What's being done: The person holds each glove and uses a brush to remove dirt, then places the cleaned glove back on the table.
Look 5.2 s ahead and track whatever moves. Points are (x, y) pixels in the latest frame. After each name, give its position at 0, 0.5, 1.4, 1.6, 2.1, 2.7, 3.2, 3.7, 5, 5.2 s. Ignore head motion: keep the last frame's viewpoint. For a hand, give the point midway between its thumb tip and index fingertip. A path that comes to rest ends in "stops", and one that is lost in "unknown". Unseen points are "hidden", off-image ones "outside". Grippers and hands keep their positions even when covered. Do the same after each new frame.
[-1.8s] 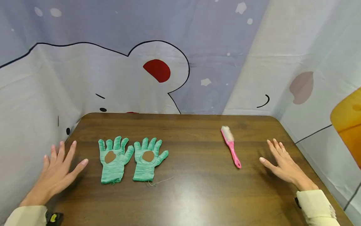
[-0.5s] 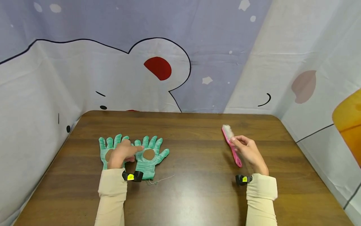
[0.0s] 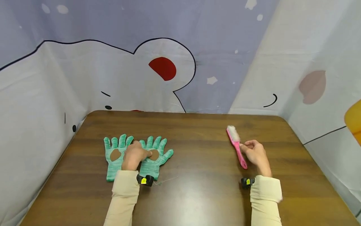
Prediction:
green knit glove: (154, 158) (155, 158) (156, 157) (157, 157) (164, 148) (175, 143) (173, 136) (171, 135) (167, 138) (169, 138)
pink brush with white bristles: (237, 146) (235, 147) (230, 145) (229, 143) (206, 136) (191, 138) (190, 139) (186, 142) stops
round brown dirt patch: (154, 154) (155, 154) (156, 155) (156, 154) (164, 142) (174, 137) (175, 133) hidden hidden (173, 134)
left hand: (146, 151) (149, 151) (149, 153) (150, 153) (161, 141) (173, 136) (178, 137) (177, 135) (174, 135) (173, 134)
right hand: (241, 144) (235, 152) (231, 152) (227, 150) (206, 140) (195, 141) (190, 143) (184, 143) stops

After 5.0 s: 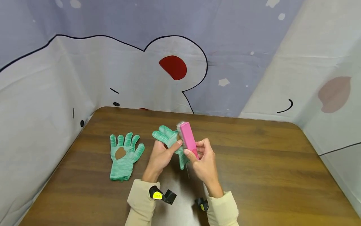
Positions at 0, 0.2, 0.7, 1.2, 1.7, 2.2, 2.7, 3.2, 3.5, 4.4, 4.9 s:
pink brush with white bristles: (191, 145) (192, 144) (194, 144) (192, 146) (190, 147) (196, 145) (190, 146) (203, 145) (200, 142) (192, 145) (198, 145)
right hand: (190, 147) (191, 145) (191, 145) (187, 145) (185, 146) (191, 146) (186, 145) (200, 142) (195, 141) (188, 143) (193, 144)

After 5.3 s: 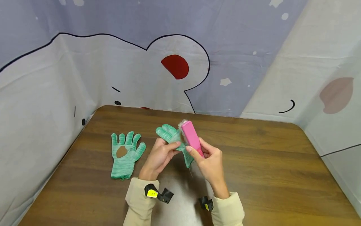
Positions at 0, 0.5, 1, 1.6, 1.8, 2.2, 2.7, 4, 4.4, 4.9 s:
pink brush with white bristles: (194, 143) (195, 143) (194, 143) (195, 142) (197, 142) (198, 141) (190, 144) (208, 143) (192, 143) (212, 141)
right hand: (191, 142) (190, 143) (190, 143) (190, 143) (194, 142) (194, 140) (187, 143) (203, 140) (190, 141) (205, 138)

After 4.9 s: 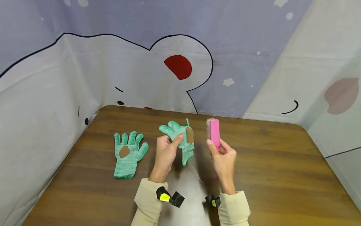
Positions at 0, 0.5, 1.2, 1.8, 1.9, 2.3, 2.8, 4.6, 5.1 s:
green knit glove: (183, 138) (182, 138) (178, 136) (186, 142) (185, 141) (184, 141) (182, 137) (178, 144) (185, 143)
pink brush with white bristles: (215, 141) (202, 142) (192, 144) (209, 144) (214, 144) (213, 141) (198, 143) (195, 148) (210, 142)
round brown dirt patch: (190, 135) hidden hidden (200, 138) (198, 138) (205, 140) (205, 140) (205, 140) hidden
left hand: (184, 135) (186, 139) (187, 140) (188, 139) (187, 138) (185, 137) (178, 127) (180, 138) (183, 135)
right hand: (208, 139) (198, 141) (189, 145) (204, 143) (209, 142) (207, 141) (195, 143) (191, 152) (204, 143)

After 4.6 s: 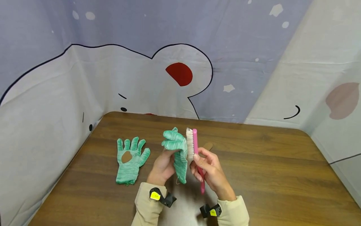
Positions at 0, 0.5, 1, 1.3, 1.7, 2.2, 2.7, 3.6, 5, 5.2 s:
green knit glove: (179, 149) (186, 148) (187, 150) (185, 151) (184, 150) (187, 149) (184, 150) (186, 149) stops
pink brush with white bristles: (196, 153) (211, 147) (204, 149) (195, 149) (192, 150) (200, 149) (193, 148) (201, 148) (201, 147) (207, 147)
round brown dirt patch: hidden (185, 143) (187, 146) (186, 146) (187, 146) (189, 145) (190, 145) (191, 145) hidden (197, 139)
left hand: (181, 144) (184, 141) (182, 137) (184, 137) (185, 137) (185, 138) (186, 136) (183, 138) stops
right hand: (192, 157) (205, 148) (201, 150) (193, 148) (191, 149) (198, 148) (192, 148) (200, 148) (202, 148) (206, 147)

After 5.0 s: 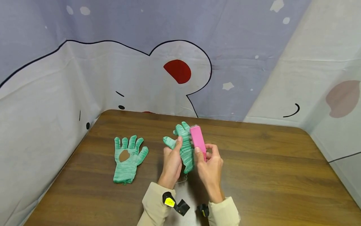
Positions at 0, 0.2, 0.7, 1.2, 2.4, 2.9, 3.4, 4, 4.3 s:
green knit glove: (185, 147) (183, 145) (183, 146) (180, 146) (170, 159) stops
green knit glove: (127, 159) (127, 159) (127, 159) (127, 159) (127, 159) (127, 159) (133, 160) (139, 145) (166, 143)
pink brush with white bristles: (200, 146) (205, 146) (208, 146) (210, 146) (211, 148) (211, 149) (213, 149) (211, 149) (209, 149)
round brown dirt patch: hidden (195, 138) (200, 163) stops
left hand: (183, 137) (180, 137) (176, 136) (174, 132) (132, 134) (119, 153) (125, 154) (132, 134) (159, 130)
right hand: (200, 146) (204, 146) (207, 145) (206, 144) (207, 146) (208, 145) (210, 146) (207, 146) (206, 146)

